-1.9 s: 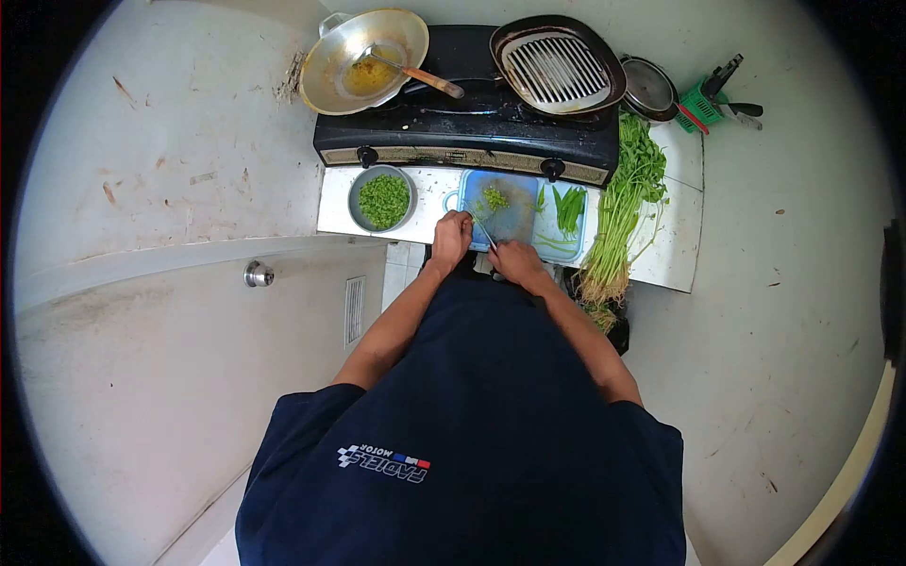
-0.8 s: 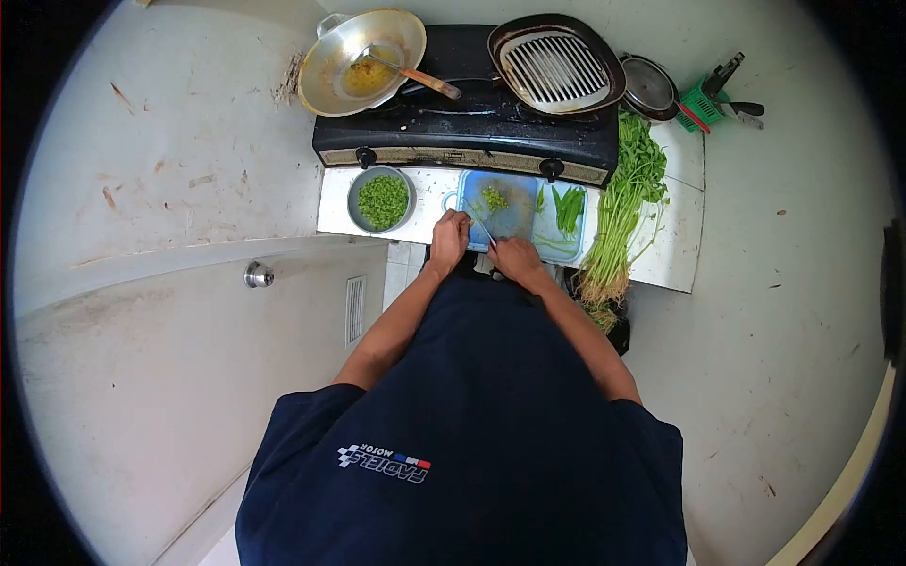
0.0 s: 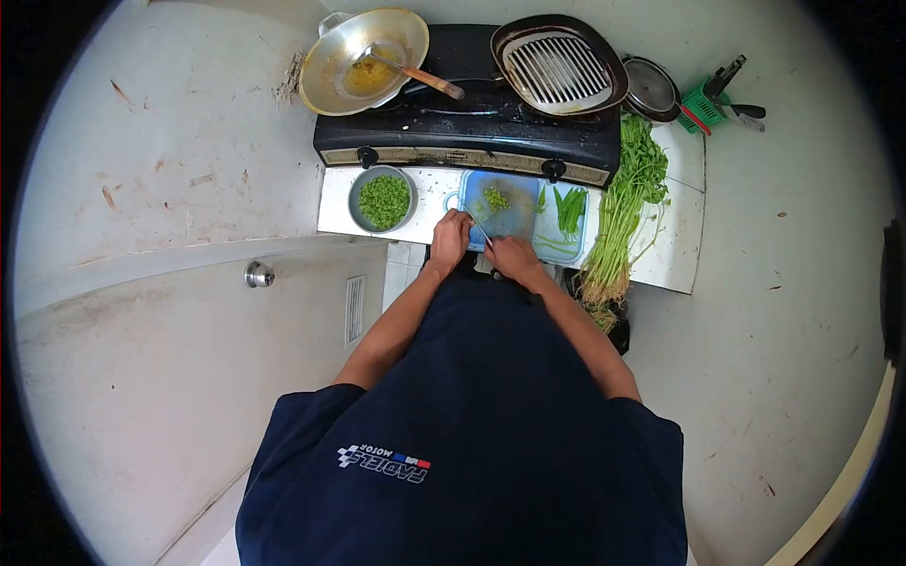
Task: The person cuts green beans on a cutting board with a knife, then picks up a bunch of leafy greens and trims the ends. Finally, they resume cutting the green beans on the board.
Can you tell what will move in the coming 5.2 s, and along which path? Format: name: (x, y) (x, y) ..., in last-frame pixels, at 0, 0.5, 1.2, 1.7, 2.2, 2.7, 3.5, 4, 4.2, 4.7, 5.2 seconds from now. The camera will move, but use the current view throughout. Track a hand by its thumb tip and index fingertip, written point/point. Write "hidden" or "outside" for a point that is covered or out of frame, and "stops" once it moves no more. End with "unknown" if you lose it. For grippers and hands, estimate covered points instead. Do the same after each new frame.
right hand: (486, 248)/(498, 252) (487, 247)/(499, 252) (485, 246)/(498, 250) (486, 248)/(498, 251) (487, 254)/(498, 256) (484, 253)/(496, 257) (492, 260)/(503, 265) (498, 263)/(512, 269) stops

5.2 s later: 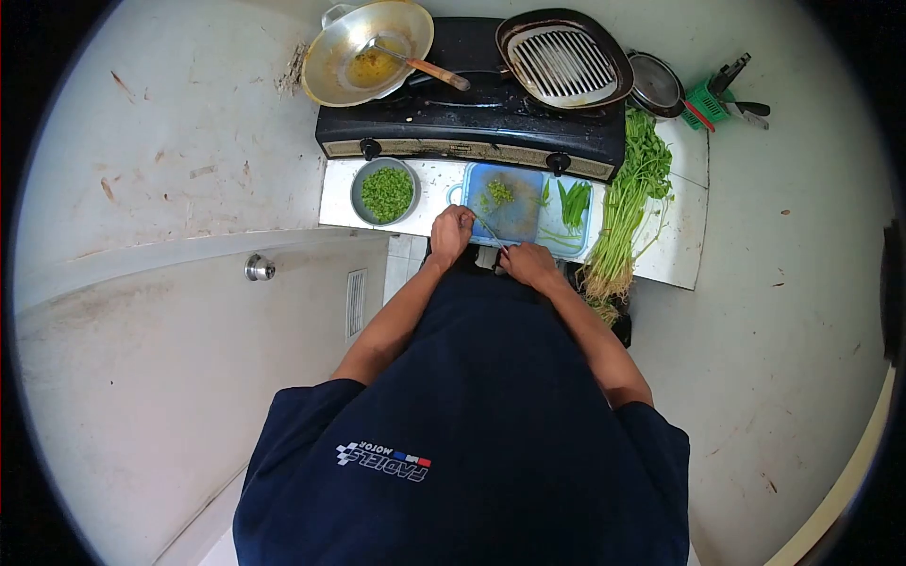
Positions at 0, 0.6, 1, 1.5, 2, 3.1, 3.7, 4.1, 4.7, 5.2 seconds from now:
kitchen knife with red handle: (495, 238) (497, 239) (506, 233) (514, 225) (534, 226) (519, 213) (498, 213) (516, 205) (532, 213) (522, 210)
left hand: (470, 217)/(470, 214) (465, 224)/(463, 216) (467, 227)/(464, 216) (501, 242)/(520, 215) (497, 225)/(518, 197) (451, 234)/(444, 208) (455, 235)/(452, 209) (456, 234)/(454, 207) (474, 230)/(470, 202) (472, 228)/(468, 201)
right hand: (503, 258)/(515, 262) (508, 258)/(521, 257) (514, 252)/(527, 249) (525, 239)/(534, 228) (543, 243)/(555, 237) (530, 225)/(538, 222) (503, 226)/(514, 227) (522, 221)/(533, 223) (548, 222)/(556, 214) (540, 217)/(547, 208)

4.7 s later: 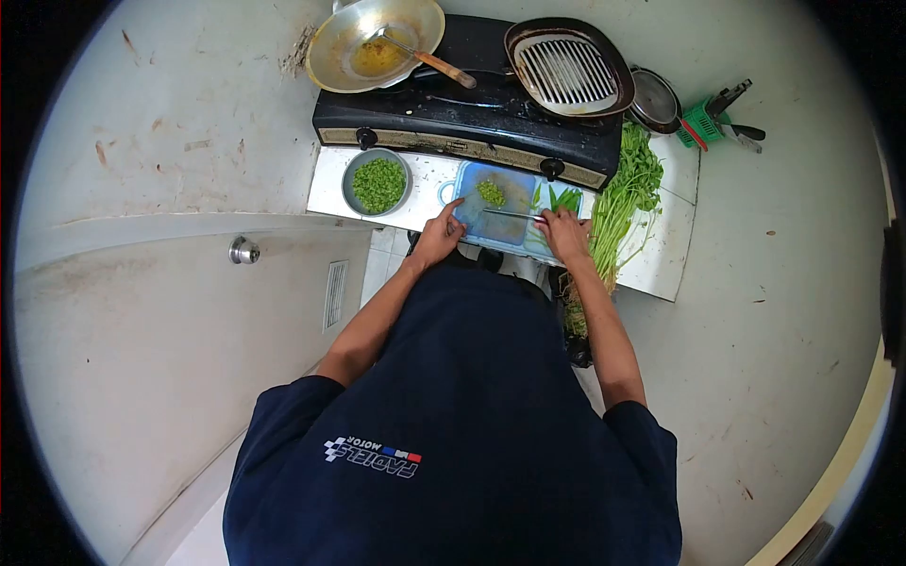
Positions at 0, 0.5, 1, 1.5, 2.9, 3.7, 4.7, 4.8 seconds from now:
kitchen knife with red handle: (522, 215) (513, 212) (531, 214) (582, 253) (596, 260) (595, 262) (617, 214) (612, 200)
small green leafy sprig: (537, 197) (537, 197) (537, 197) (537, 197) (550, 197) hidden (561, 229) (565, 227)
left hand: (464, 227)/(462, 200) (462, 225)/(460, 199) (481, 225)/(479, 195) (529, 213)/(533, 203) (531, 204)/(544, 205) (528, 208)/(533, 208) (570, 218)/(572, 218) (572, 220)/(575, 219)
right hand: (538, 225)/(545, 218) (530, 220)/(537, 212) (538, 231)/(545, 232) (578, 271)/(576, 281) (590, 278)/(584, 288) (588, 278)/(583, 286) (591, 240)/(600, 240) (585, 226)/(599, 224)

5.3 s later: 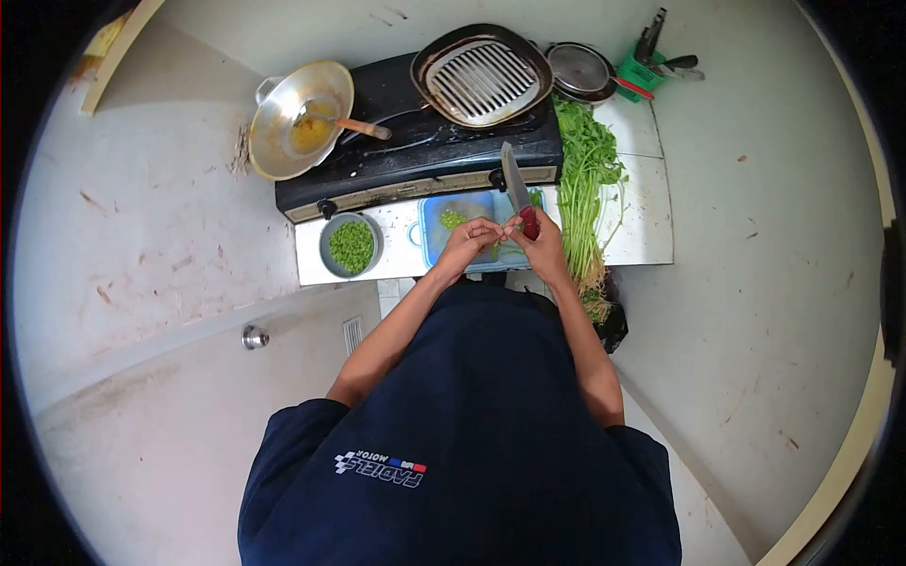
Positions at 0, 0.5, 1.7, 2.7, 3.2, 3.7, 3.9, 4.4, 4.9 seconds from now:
kitchen knife with red handle: (518, 190) (486, 183) (461, 199) (456, 243) (461, 250) (460, 254) (459, 254) (452, 250) (448, 251)
small green leafy sprig: (498, 242) (472, 246) (456, 259) (438, 239) (441, 241) (439, 242) (439, 241) (433, 239) (432, 238)
left hand: (497, 234)/(501, 232) (473, 233)/(478, 232) (457, 248)/(462, 249) (433, 240)/(434, 238) stops
right hand: (506, 230)/(514, 221) (479, 224)/(485, 215) (460, 237)/(464, 231) (468, 257)/(479, 252) (471, 265)/(483, 261) (468, 270)/(480, 265) (467, 269)/(479, 267) (460, 267)/(471, 269) (453, 273)/(467, 273)

